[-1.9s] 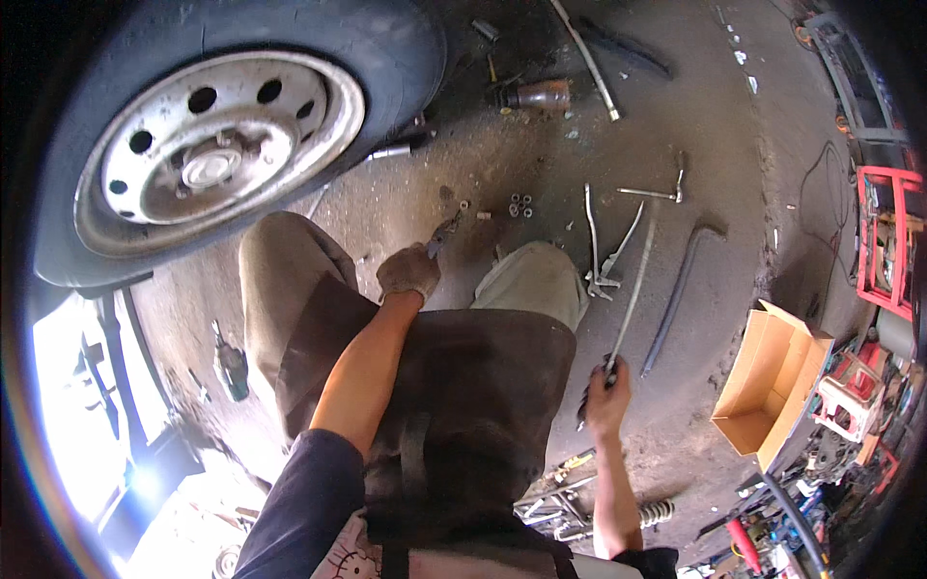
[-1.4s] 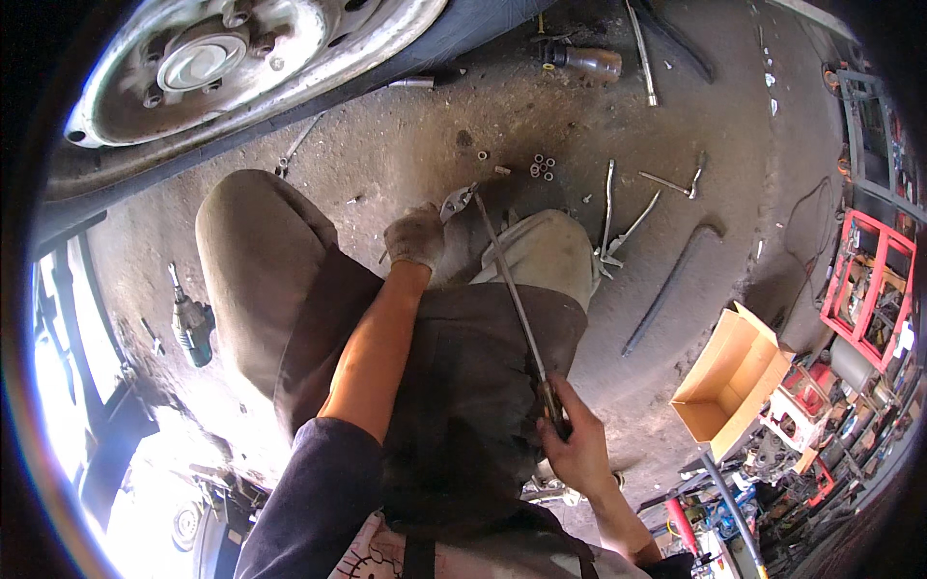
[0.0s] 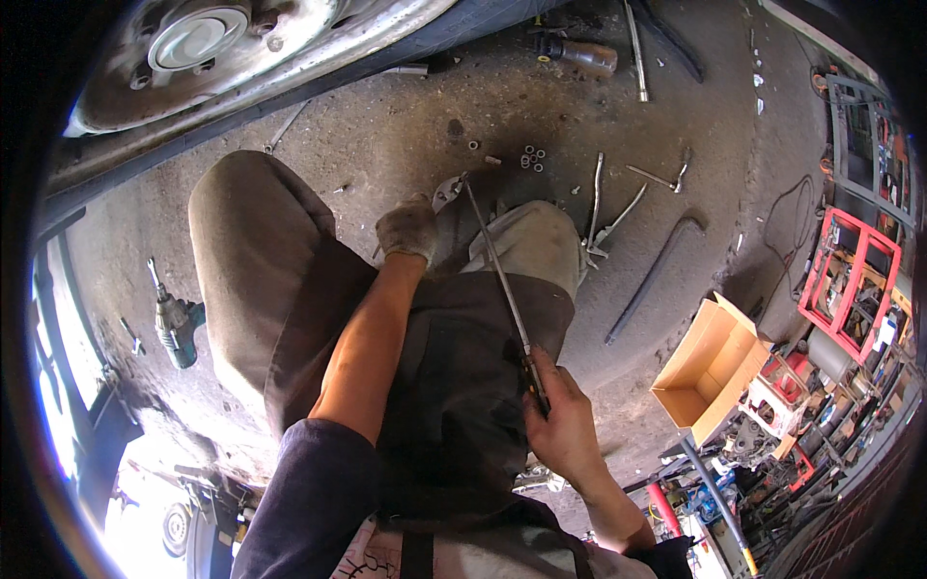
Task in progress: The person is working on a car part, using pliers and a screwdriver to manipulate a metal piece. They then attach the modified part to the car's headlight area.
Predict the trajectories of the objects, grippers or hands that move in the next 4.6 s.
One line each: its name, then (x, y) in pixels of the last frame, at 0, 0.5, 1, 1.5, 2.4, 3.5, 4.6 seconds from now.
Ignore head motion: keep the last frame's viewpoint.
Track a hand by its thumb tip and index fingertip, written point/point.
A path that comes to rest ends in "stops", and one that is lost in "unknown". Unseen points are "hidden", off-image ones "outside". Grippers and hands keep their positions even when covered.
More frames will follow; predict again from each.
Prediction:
silver slip-joint pliers: (437, 200) (434, 198) (430, 195) (428, 193) (431, 193) (468, 177) (462, 227)
long flat-blade screwdriver: (511, 303) (525, 289) (553, 274) (582, 239) (540, 265) (621, 300) (637, 380)
small metal clip: (463, 177) (460, 177) (457, 176) (456, 172) (458, 169) (508, 132) (577, 95)
left hand: (421, 209)/(416, 209) (429, 215)/(419, 209) (425, 213)/(416, 207) (418, 213)/(416, 204) (425, 211)/(419, 204) (486, 199)/(464, 199) (525, 320)/(476, 325)
right hand: (531, 398)/(539, 345) (557, 387)/(555, 333) (603, 350)/(588, 303) (645, 295)/(621, 255) (583, 341)/(578, 299) (666, 417)/(676, 375) (634, 534)/(665, 519)

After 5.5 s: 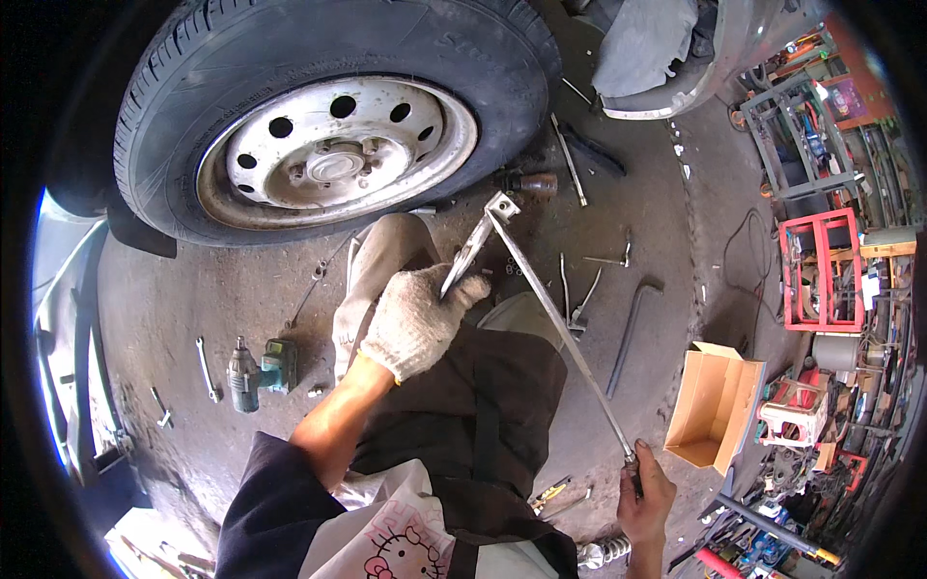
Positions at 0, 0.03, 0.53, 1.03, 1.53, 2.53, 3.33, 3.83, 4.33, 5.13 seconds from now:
silver slip-joint pliers: (462, 262) (462, 263) (463, 261) (447, 254) (445, 244) (418, 236) (414, 207) (410, 215) (452, 302) (470, 362)
long flat-blade screwdriver: (579, 360) (579, 361) (558, 360) (591, 349) (543, 340) (560, 340) (501, 335) (506, 331) (523, 321) (516, 192)
small metal clip: (503, 207) (501, 207) (500, 211) (495, 215) (484, 194) (467, 198) (455, 167) (442, 175) (481, 238) (524, 304)
left hand: (485, 282)/(466, 281) (484, 282)/(465, 280) (485, 280)/(465, 289) (454, 275)/(430, 273) (448, 264)/(430, 266) (423, 244)/(398, 239) (414, 223)/(395, 225) (424, 233)/(409, 236) (429, 316)/(415, 363) (443, 325)/(472, 339)
right hand: (628, 474)/(640, 444) (625, 473)/(638, 444) (593, 474)/(608, 446) (643, 461)/(652, 424) (585, 455)/(591, 431) (609, 451)/(622, 415) (518, 464)/(537, 418) (538, 456)/(555, 421) (551, 412)/(564, 413) (543, 318)/(540, 292)

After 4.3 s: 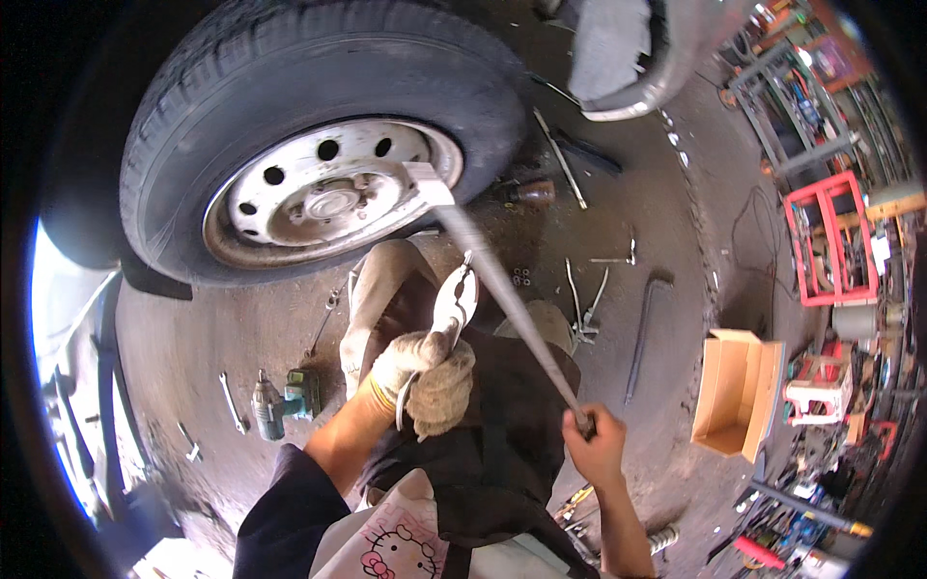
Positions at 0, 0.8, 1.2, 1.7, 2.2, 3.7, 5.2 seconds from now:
silver slip-joint pliers: (448, 321) (475, 375) (472, 385) (476, 395) (464, 379) (504, 340) (488, 328)
long flat-blade screwdriver: (527, 330) (492, 211) (463, 226) (445, 247) (496, 256) (600, 270) (564, 260)
small metal clip: (468, 258) (518, 315) (509, 328) (508, 343) (484, 329) (550, 319) (525, 302)
left hand: (427, 338)/(420, 382) (446, 343)/(474, 353) (444, 341)/(487, 336) (452, 379)/(491, 392) (433, 389)/(454, 422) (499, 349)/(491, 338) (483, 338)/(469, 325)
right hand: (563, 416)/(576, 415) (534, 327)/(529, 303) (531, 335)/(526, 315) (526, 351)/(521, 327) (555, 376)/(555, 353) (545, 330)/(541, 318) (512, 334)/(531, 312)

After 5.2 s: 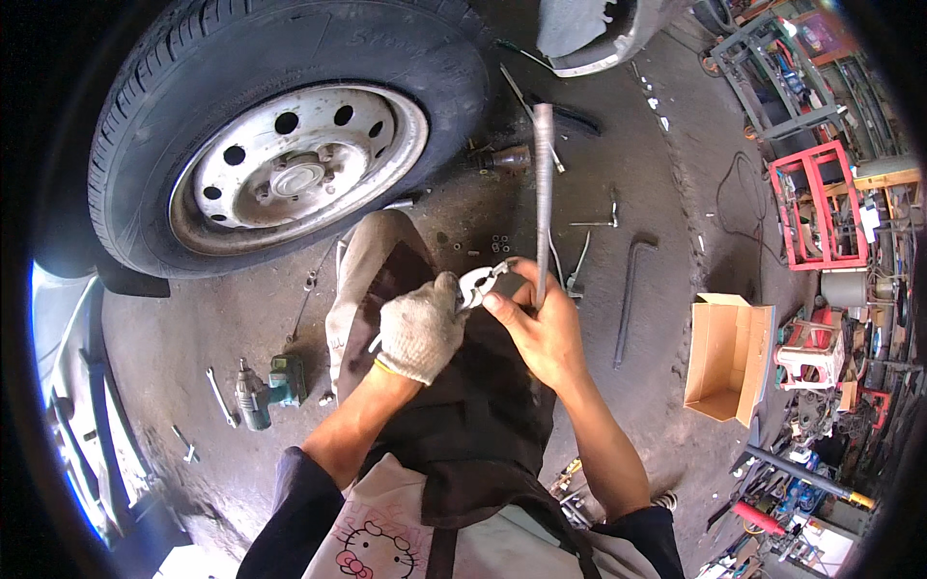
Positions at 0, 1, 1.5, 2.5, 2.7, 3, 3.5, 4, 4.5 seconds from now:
silver slip-joint pliers: (466, 295) (439, 398) (398, 318) (411, 318) (414, 317) (416, 317) (419, 323) (411, 317) (410, 309)
long flat-blade screwdriver: (543, 220) (436, 347) (495, 307) (540, 348) (545, 349) (549, 354) (562, 352) (550, 344) (540, 341)
small metal clip: (504, 266) (467, 367) (404, 271) (422, 264) (425, 265) (428, 267) (437, 278) (425, 270) (419, 259)
left hand: (462, 306)/(446, 293) (454, 429)/(461, 423) (387, 323)/(427, 359) (418, 325)/(437, 358) (420, 327)/(439, 364) (427, 331)/(439, 362) (438, 341)/(435, 365) (433, 326)/(429, 361) (420, 319)/(432, 357)
right hand: (491, 299)/(510, 277) (461, 397)/(446, 371) (516, 347)/(508, 339) (558, 371)/(560, 350) (560, 372)/(562, 350) (563, 375)/(565, 354) (579, 369)/(582, 351) (563, 361)/(569, 345) (547, 360)/(552, 343)

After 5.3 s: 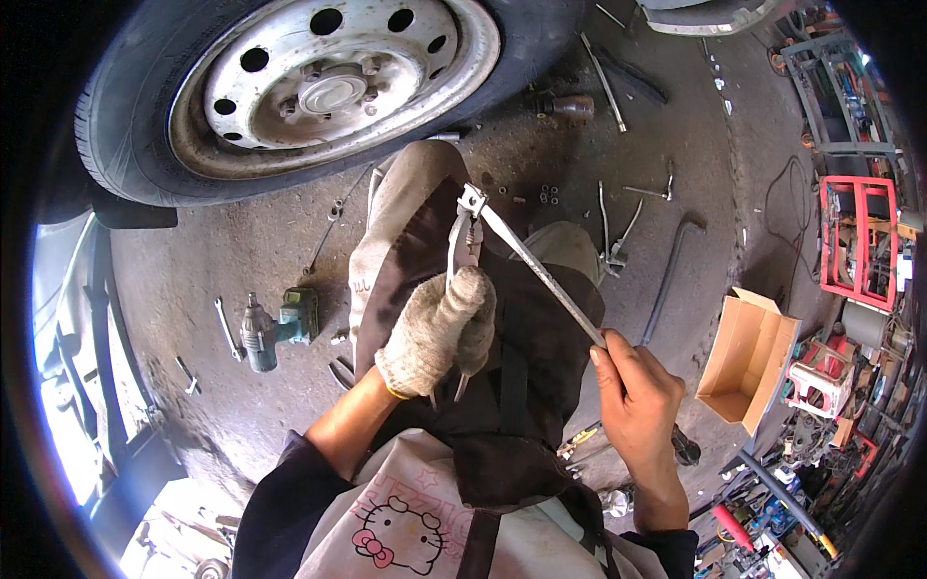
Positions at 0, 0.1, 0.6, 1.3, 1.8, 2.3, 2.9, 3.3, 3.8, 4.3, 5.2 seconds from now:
silver slip-joint pliers: (461, 256) (461, 256) (460, 273) (464, 276) (465, 266) (473, 277) (467, 261) (485, 266) (471, 263) (504, 285) (501, 294)
long flat-blade screwdriver: (591, 331) (591, 331) (602, 332) (590, 347) (589, 348) (600, 340) (600, 319) (610, 336) (632, 355) (621, 381) (655, 362)
small metal clip: (472, 200) (472, 200) (479, 222) (490, 230) (496, 221) (499, 238) (492, 214) (512, 210) (488, 203) (533, 212) (534, 227)
left hand: (474, 275)/(482, 318) (477, 273)/(483, 315) (484, 301)/(470, 333) (489, 303)/(471, 314) (489, 299)/(469, 310) (493, 308)/(465, 333) (491, 282)/(470, 311) (516, 288)/(498, 310) (504, 275)/(492, 296) (543, 317)/(523, 337) (533, 325)/(510, 334)
right hand: (593, 353)/(604, 331) (593, 353)/(604, 331) (607, 359)/(609, 338) (594, 367)/(580, 359) (601, 358)/(568, 374) (594, 346)/(604, 360) (601, 330)/(609, 334) (609, 353)/(615, 360) (637, 374)/(640, 373) (625, 393)/(611, 404) (654, 375)/(664, 366)

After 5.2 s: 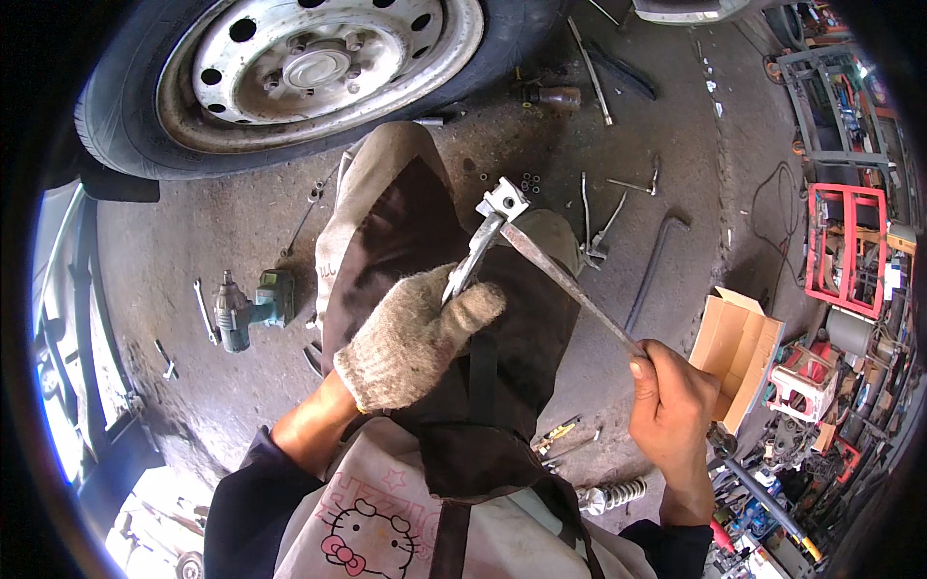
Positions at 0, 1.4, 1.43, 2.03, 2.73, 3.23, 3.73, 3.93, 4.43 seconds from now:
silver slip-joint pliers: (468, 268) (443, 364) (444, 371) (454, 407) (442, 355) (458, 343) (464, 353) (463, 349) (458, 328)
long flat-blade screwdriver: (632, 346) (652, 385) (652, 391) (647, 417) (617, 393) (553, 288) (593, 290) (595, 288) (595, 281)
small metal clip: (504, 200) (487, 329) (488, 340) (499, 391) (484, 329) (509, 304) (515, 304) (517, 302) (510, 284)
left hand: (500, 299)/(477, 312) (459, 390)/(445, 367) (457, 400)/(444, 376) (456, 429)/(441, 416) (442, 388)/(428, 410) (448, 364)/(445, 393) (453, 355)/(478, 395) (457, 351)/(474, 397) (453, 324)/(474, 388)
right hand: (630, 359)/(641, 351) (653, 399)/(665, 380) (653, 404)/(665, 385) (652, 433)/(664, 420) (620, 404)/(623, 405) (522, 321)/(504, 298) (514, 320)/(507, 303) (516, 321)/(513, 301) (528, 304)/(515, 290)

